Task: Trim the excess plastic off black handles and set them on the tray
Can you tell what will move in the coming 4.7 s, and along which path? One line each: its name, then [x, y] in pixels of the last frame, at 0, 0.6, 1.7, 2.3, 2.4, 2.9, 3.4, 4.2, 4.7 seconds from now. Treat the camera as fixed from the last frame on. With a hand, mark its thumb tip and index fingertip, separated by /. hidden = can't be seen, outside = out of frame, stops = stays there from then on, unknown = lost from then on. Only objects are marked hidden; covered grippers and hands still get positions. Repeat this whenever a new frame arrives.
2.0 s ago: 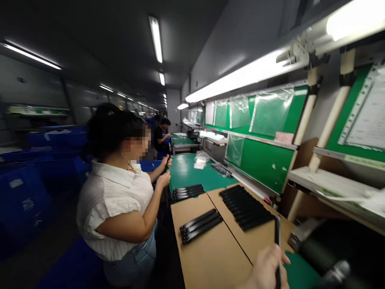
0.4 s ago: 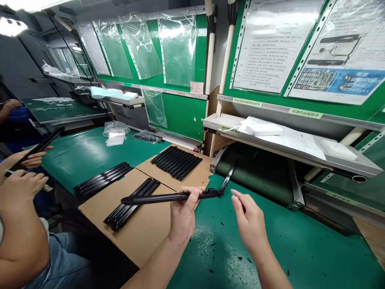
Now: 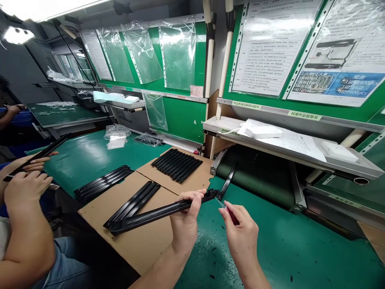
black plastic handle: [165, 211] [192, 196] [201, 207] [212, 221] [213, 221] [212, 217] [206, 212] [201, 238] [205, 198]
pink craft knife: [232, 215] hidden [220, 234] [239, 182] [251, 180] [237, 217] [236, 227] [245, 214] [230, 226]
left hand: [199, 196]/[199, 202] [190, 182]/[198, 189] [197, 184]/[205, 198] [211, 200]/[216, 217] [215, 206]/[218, 223] [219, 219]/[212, 225] [215, 212]/[208, 220] [215, 224]/[216, 219] [194, 179]/[192, 175]
right hand: [223, 210]/[223, 203] [222, 219]/[223, 231] [216, 236]/[213, 226] [235, 181]/[234, 174] [242, 174]/[241, 168] [220, 225]/[222, 214] [216, 241]/[237, 236] [212, 208]/[227, 214] [213, 223]/[215, 231]

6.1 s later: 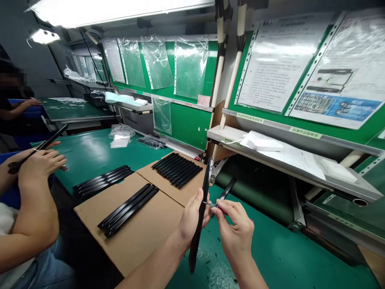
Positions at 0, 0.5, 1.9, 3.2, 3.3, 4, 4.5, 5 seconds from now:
black plastic handle: [202, 215] [207, 222] [213, 230] [191, 198] [191, 199] [191, 198] [193, 205] [205, 209]
pink craft knife: [220, 209] [249, 198] [248, 206] [227, 242] [226, 242] [209, 258] [214, 242] [216, 251]
left hand: [201, 188]/[206, 204] [209, 201]/[215, 217] [224, 239]/[219, 237] [193, 192]/[195, 197] [194, 192]/[195, 197] [193, 192]/[196, 192] [193, 189]/[203, 188] [207, 196]/[218, 198]
right hand: [218, 209]/[216, 204] [238, 192]/[240, 186] [236, 198]/[233, 196] [205, 233]/[217, 250] [203, 234]/[216, 250] [195, 247]/[194, 232] [215, 238]/[205, 245] [207, 251]/[199, 252]

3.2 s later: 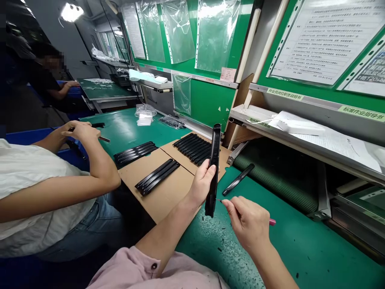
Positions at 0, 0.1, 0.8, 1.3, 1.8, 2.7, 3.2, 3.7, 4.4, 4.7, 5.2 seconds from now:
black plastic handle: [214, 171] [213, 172] [214, 171] [215, 178] [228, 182] [227, 194] [230, 195] [237, 224] outside outside [269, 276]
pink craft knife: [248, 213] [247, 212] [230, 222] [234, 211] [235, 218] [253, 218] [269, 219] [319, 282] [335, 273] [324, 279] [336, 274]
left hand: [216, 165]/[217, 170] [217, 166]/[217, 171] [216, 165]/[218, 166] [216, 163]/[226, 163] [231, 170]/[241, 174] [228, 176]/[237, 180] [232, 180]/[239, 182] [247, 237]/[244, 216] outside/[286, 282] outside/[266, 270] outside/[262, 250]
right hand: [227, 202]/[237, 218] [225, 203]/[235, 217] [217, 212]/[216, 200] [236, 208]/[225, 212] [227, 216]/[219, 217] [244, 219]/[238, 214] [262, 211]/[255, 212] [305, 261]/[291, 263] [312, 253]/[306, 229] [299, 256]/[293, 239] [307, 244]/[303, 233]

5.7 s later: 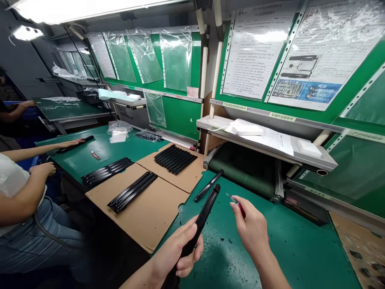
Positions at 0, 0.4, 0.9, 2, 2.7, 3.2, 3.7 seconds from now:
black plastic handle: [197, 229] [220, 216] [215, 204] [220, 189] [207, 190] [188, 173] [187, 162]
pink craft knife: [242, 210] [241, 205] [232, 206] [242, 201] [232, 206] [235, 207] [239, 209]
left hand: [199, 223]/[207, 216] [214, 230]/[219, 215] [217, 210]/[219, 206] [199, 188]/[202, 187] [199, 198]/[202, 194] [186, 177]/[185, 177] [186, 167]/[185, 162]
right hand: [234, 203]/[232, 197] [237, 185]/[232, 197] [227, 190]/[224, 187] [246, 182]/[241, 186] [227, 187]/[230, 187] unknown

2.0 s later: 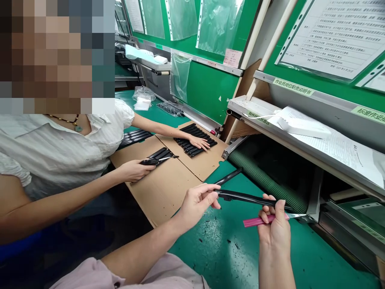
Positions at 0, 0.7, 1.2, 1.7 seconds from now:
black plastic handle: [244, 198] [225, 191] [203, 159] [205, 147]
pink craft knife: [268, 219] [253, 220] [255, 220] [257, 220]
left hand: [219, 194]/[222, 189] [214, 199]/[217, 193] [200, 163]/[199, 163] [203, 152]/[203, 146]
right hand: [282, 199]/[271, 199] [253, 197]/[253, 194] unknown

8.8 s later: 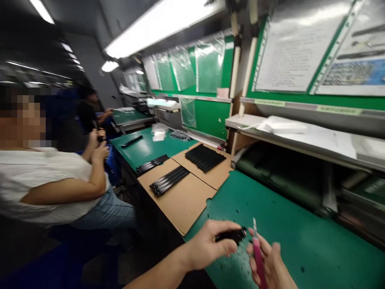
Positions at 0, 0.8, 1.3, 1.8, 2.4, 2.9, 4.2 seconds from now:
pink craft knife: [258, 257] [265, 227] [262, 226] [261, 228] [255, 224] [263, 221] [248, 242]
black plastic handle: [229, 236] [237, 212] [235, 217] [234, 217] [216, 202] [229, 207] [226, 199]
left hand: [240, 252]/[246, 237] [243, 220]/[252, 216] [240, 225]/[249, 222] [244, 227]/[247, 213] [229, 207]/[235, 201] [239, 218]/[243, 206] [236, 191]/[232, 186]
right hand: [277, 241]/[251, 232] [265, 223]/[253, 214] [255, 226]/[245, 216] [253, 223]/[244, 211] [247, 218]/[240, 206] [255, 213]/[248, 207] [224, 241]/[233, 241]

